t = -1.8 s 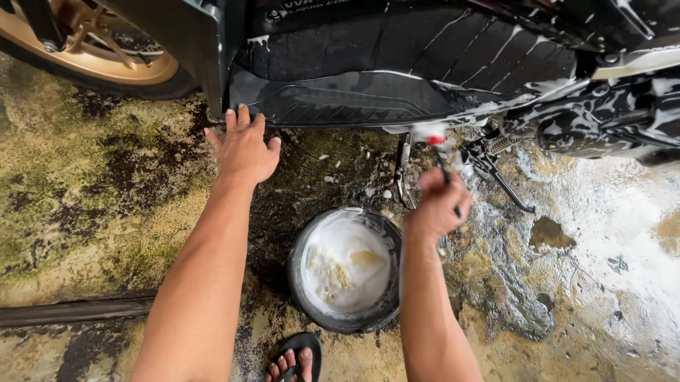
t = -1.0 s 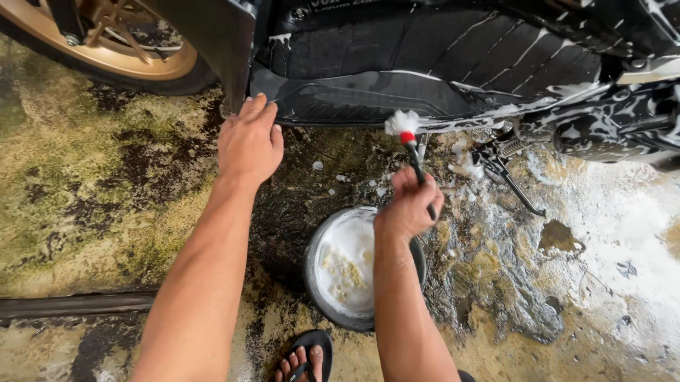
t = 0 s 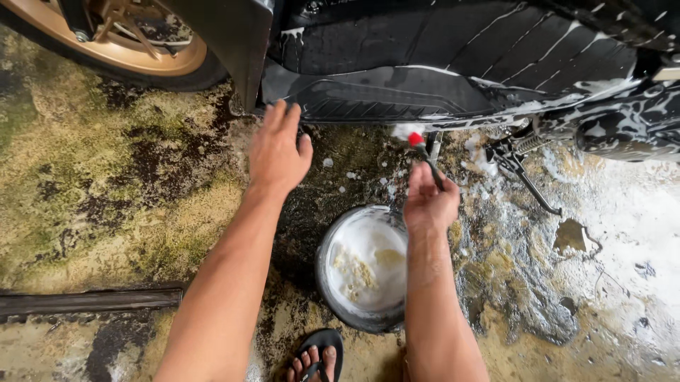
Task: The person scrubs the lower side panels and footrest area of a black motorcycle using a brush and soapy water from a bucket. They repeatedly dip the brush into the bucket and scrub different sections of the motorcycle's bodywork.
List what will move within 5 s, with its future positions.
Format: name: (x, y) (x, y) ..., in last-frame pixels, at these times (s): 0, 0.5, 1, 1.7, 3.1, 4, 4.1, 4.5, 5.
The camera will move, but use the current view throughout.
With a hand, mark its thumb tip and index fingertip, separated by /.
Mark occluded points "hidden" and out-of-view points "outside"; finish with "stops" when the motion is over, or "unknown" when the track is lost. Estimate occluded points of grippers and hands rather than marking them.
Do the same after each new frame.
black detailing brush with red collar: (425, 156) (430, 159) (361, 153) (366, 155) (309, 153) (359, 143) (337, 144) (417, 158) (440, 163)
black bucket of soapy water: (371, 267) (368, 267) (338, 279) (320, 281) stops
left hand: (306, 137)/(297, 107) (325, 231)/(336, 210) (283, 259)/(301, 226) (253, 127)/(219, 86) (236, 58)/(248, 59) (262, 73)/(238, 58) (265, 71)/(240, 59) (273, 86)/(236, 59) (293, 100)/(235, 49)
right hand: (444, 184)/(437, 176) (447, 187)/(441, 177) (384, 172)/(374, 167) (382, 176)/(376, 167) (315, 174)/(309, 170) (375, 164)/(369, 156) (356, 155)/(350, 149) (433, 185)/(430, 177) (453, 179)/(448, 171)

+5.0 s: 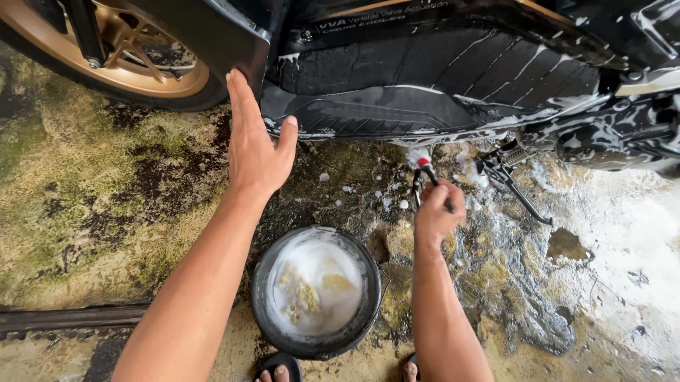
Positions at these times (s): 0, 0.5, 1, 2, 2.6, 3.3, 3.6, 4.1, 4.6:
black detailing brush with red collar: (430, 175) (444, 170) (418, 173) (422, 227) (417, 208) (411, 213) (414, 196) (422, 198) (346, 279)
left hand: (288, 118)/(235, 74) (303, 115)/(238, 78) (302, 112)/(239, 79) (305, 113)/(242, 78) (306, 114)/(241, 79) (300, 114)/(240, 78) (299, 116)/(243, 77) (292, 138)/(245, 101) (284, 148)/(241, 112)
right hand: (443, 191)/(438, 183) (448, 186)/(442, 180) (420, 186)/(413, 186) (425, 229)/(419, 233) (410, 225)/(407, 225) (416, 223)/(407, 227) (413, 209)/(407, 212) (443, 202)/(434, 198) (355, 256)/(353, 253)

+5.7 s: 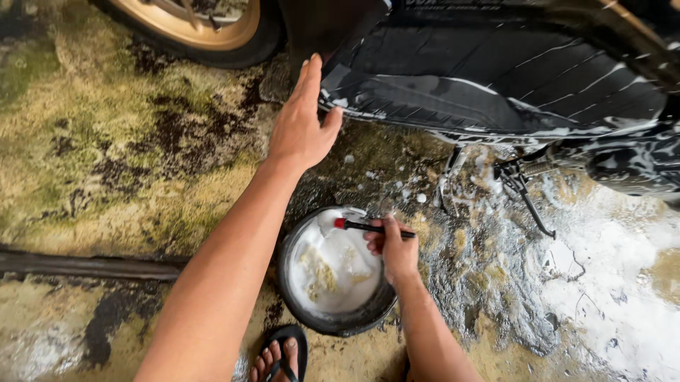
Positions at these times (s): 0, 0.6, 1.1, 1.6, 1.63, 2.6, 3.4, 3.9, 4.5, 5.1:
black detailing brush with red collar: (363, 226) (506, 136) (520, 133) (534, 131) (519, 128) (494, 106) (457, 112) (471, 121) (440, 101) (424, 97)
left hand: (338, 108)/(316, 56) (336, 107)/(316, 59) (336, 107)/(317, 61) (338, 103)/(316, 57) (338, 103)/(317, 57) (336, 106)/(316, 58) (334, 102)/(316, 58) (334, 101)/(316, 57) (339, 105)/(317, 58) (323, 101)/(316, 57)
right hand: (388, 217)/(372, 225) (509, 144)/(504, 144) (514, 146)/(510, 142) (526, 140)/(521, 135) (514, 138)/(508, 132) (506, 101)/(493, 111) (462, 112)/(454, 115) (490, 117)/(482, 129) (470, 93)/(459, 105) (412, 115)/(403, 110)

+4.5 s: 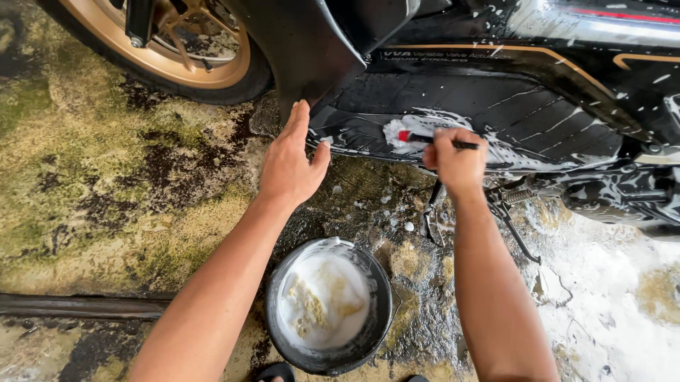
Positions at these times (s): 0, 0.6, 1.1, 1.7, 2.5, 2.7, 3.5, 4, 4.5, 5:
black detailing brush with red collar: (423, 139) (408, 136) (382, 127) (348, 120) (343, 136) (347, 133) (353, 118) (363, 139) (355, 145) (388, 126)
left hand: (326, 146)/(305, 103) (312, 142)/(304, 102) (307, 144)/(301, 104) (298, 144)/(299, 101) (299, 141)/(299, 104) (298, 142)/(297, 105) (294, 144)/(296, 109) (294, 141)/(298, 105) (294, 139)/(294, 108) (300, 137)/(298, 111)
right hand: (451, 133)/(441, 144) (397, 152)/(388, 148) (387, 131)/(375, 129) (357, 119)/(346, 115) (353, 134)/(341, 133) (358, 132)/(346, 130) (358, 113)/(349, 111) (364, 141)/(356, 143) (372, 141)/(362, 153) (382, 132)/(378, 139)

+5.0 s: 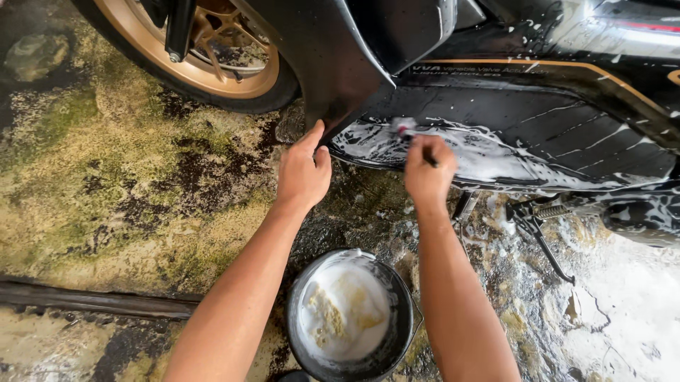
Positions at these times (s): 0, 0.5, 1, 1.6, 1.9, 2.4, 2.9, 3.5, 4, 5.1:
black detailing brush with red collar: (412, 139) (387, 146) (434, 146) (440, 179) (428, 178) (480, 192) (469, 160) (543, 189) (523, 183) (377, 284)
left hand: (322, 149)/(321, 123) (320, 148)/(320, 122) (325, 150)/(320, 121) (325, 148)/(319, 120) (329, 151)/(321, 121) (328, 152)/(319, 121) (338, 157)/(316, 122) (337, 156)/(315, 121) (333, 155)/(316, 123) (343, 150)/(333, 130)
right hand: (405, 145)/(401, 152) (390, 153)/(381, 151) (438, 151)/(430, 147) (452, 183)/(441, 180) (433, 181)/(424, 179) (474, 194)/(467, 192) (470, 166)/(463, 164) (540, 192)/(531, 191) (523, 192)/(516, 188) (381, 290)/(377, 293)

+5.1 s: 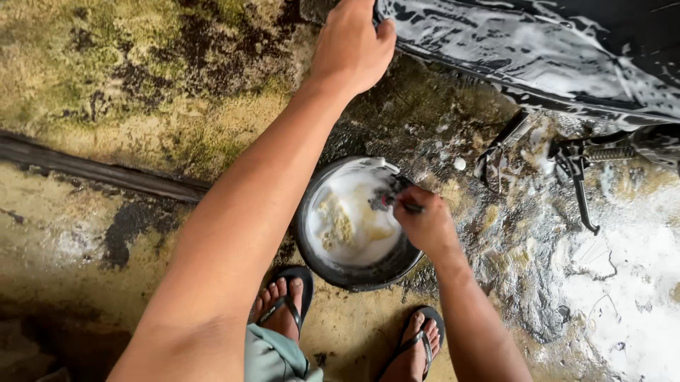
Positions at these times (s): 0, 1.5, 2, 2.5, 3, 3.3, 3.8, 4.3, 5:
black detailing brush with red collar: (395, 199) outside outside outside outside outside outside outside outside
left hand: (392, 21)/outside (385, 5)/outside (394, 15)/outside (407, 10)/outside (399, 11)/outside (401, 11)/outside (401, 9)/outside (401, 4)/outside (405, 3)/outside
right hand: (399, 206)/(393, 208) outside outside outside outside outside outside outside outside

